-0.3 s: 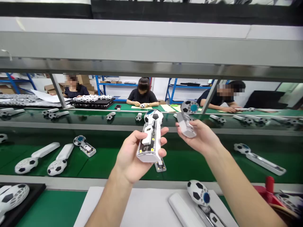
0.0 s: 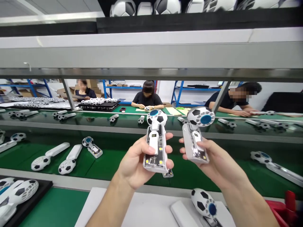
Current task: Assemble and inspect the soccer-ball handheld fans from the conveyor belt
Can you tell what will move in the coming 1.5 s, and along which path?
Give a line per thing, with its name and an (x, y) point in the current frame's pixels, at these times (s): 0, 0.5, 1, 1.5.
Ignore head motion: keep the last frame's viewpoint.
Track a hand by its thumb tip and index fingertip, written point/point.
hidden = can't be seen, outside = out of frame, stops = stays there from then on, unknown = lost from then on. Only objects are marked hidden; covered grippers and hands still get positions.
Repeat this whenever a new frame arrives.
soccer-ball handheld fan: (156, 141) (162, 142) (166, 142) (162, 137)
soccer-ball handheld fan: (197, 134) (208, 138) (211, 143) (189, 144)
left hand: (157, 149)/(168, 134) (164, 140)/(176, 138) (177, 158)/(174, 137) (176, 160)/(168, 132)
right hand: (194, 140)/(186, 136) (203, 138)/(194, 135) (224, 128)/(195, 148) (188, 151)/(178, 136)

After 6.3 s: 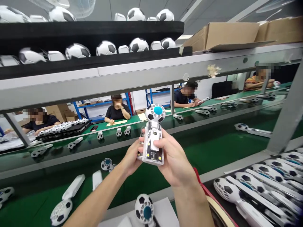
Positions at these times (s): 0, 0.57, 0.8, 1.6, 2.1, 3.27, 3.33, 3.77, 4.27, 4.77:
soccer-ball handheld fan: (143, 142) (32, 167) (6, 167) outside outside (27, 171) (2, 183) (32, 167) (77, 173) (92, 175)
soccer-ball handheld fan: (154, 134) (120, 149) (117, 151) (119, 151) (120, 150) (130, 148) (129, 150) (142, 149) (153, 147) (149, 173)
soccer-ball handheld fan: (109, 166) (109, 166) (109, 166) (109, 166) (109, 166) (109, 166) (109, 166) (109, 166) (109, 166) (155, 153)
left hand: (149, 144)/(152, 140) (82, 180)/(82, 153) (78, 173)/(88, 151) (76, 172)/(87, 149) (78, 170)/(89, 151) (59, 159)/(54, 163) (52, 161)/(47, 165) (81, 156)/(71, 153) (104, 166)/(100, 162) (115, 171)/(117, 161)
right hand: (152, 141)/(149, 126) (113, 161)/(116, 138) (106, 165)/(117, 137) (104, 165)/(116, 139) (105, 163)/(116, 139) (121, 147)/(122, 143) (120, 147)/(121, 143) unknown

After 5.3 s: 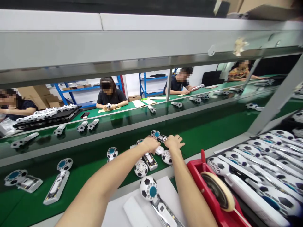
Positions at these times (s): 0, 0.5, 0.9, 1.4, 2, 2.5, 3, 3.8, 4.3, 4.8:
soccer-ball handheld fan: (162, 153) (140, 118) hidden (33, 148) (38, 146) (32, 149) (33, 151) (26, 165) (39, 159) (90, 160)
soccer-ball handheld fan: (160, 136) (166, 123) (139, 118) (96, 135) (92, 137) (94, 135) (97, 135) (135, 148) (140, 135) (130, 157)
left hand: (160, 150)/(159, 146) (133, 123)/(134, 120) (105, 141)/(114, 127) (91, 149)/(91, 130) (95, 153)/(87, 125) (94, 147)/(93, 129) (97, 146)/(96, 129) (59, 145)/(57, 148) (102, 144)/(97, 143) (113, 156)/(111, 146)
right hand: (166, 140)/(170, 138) (162, 123)/(162, 126) (145, 128)/(139, 121) (125, 143)/(127, 120) (119, 147)/(126, 116) (120, 140)/(126, 116) (120, 138)/(126, 116) (137, 130)/(144, 127) (136, 132)/(137, 134) (154, 125)/(157, 122)

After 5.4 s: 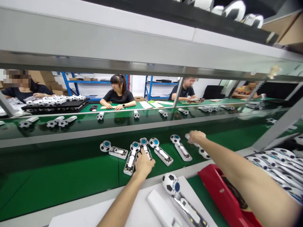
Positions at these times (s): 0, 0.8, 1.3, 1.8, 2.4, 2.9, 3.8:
soccer-ball handheld fan: (197, 144) (166, 109) (180, 115) (185, 116) (171, 123) stops
soccer-ball handheld fan: (146, 150) (159, 157) (176, 149) (163, 122) (142, 122) (137, 122) (136, 123)
left hand: (152, 160)/(142, 150) (160, 170)/(153, 158) (159, 163)/(158, 156) (145, 135)/(150, 128) (148, 136)/(137, 120) (147, 136)/(131, 113) (146, 133)/(133, 115)
right hand: (186, 134)/(188, 133) (167, 116)/(163, 116) (174, 126)/(169, 120) (171, 130)/(173, 116) (162, 135)/(164, 112) (162, 139)/(163, 113) (161, 136)/(163, 112)

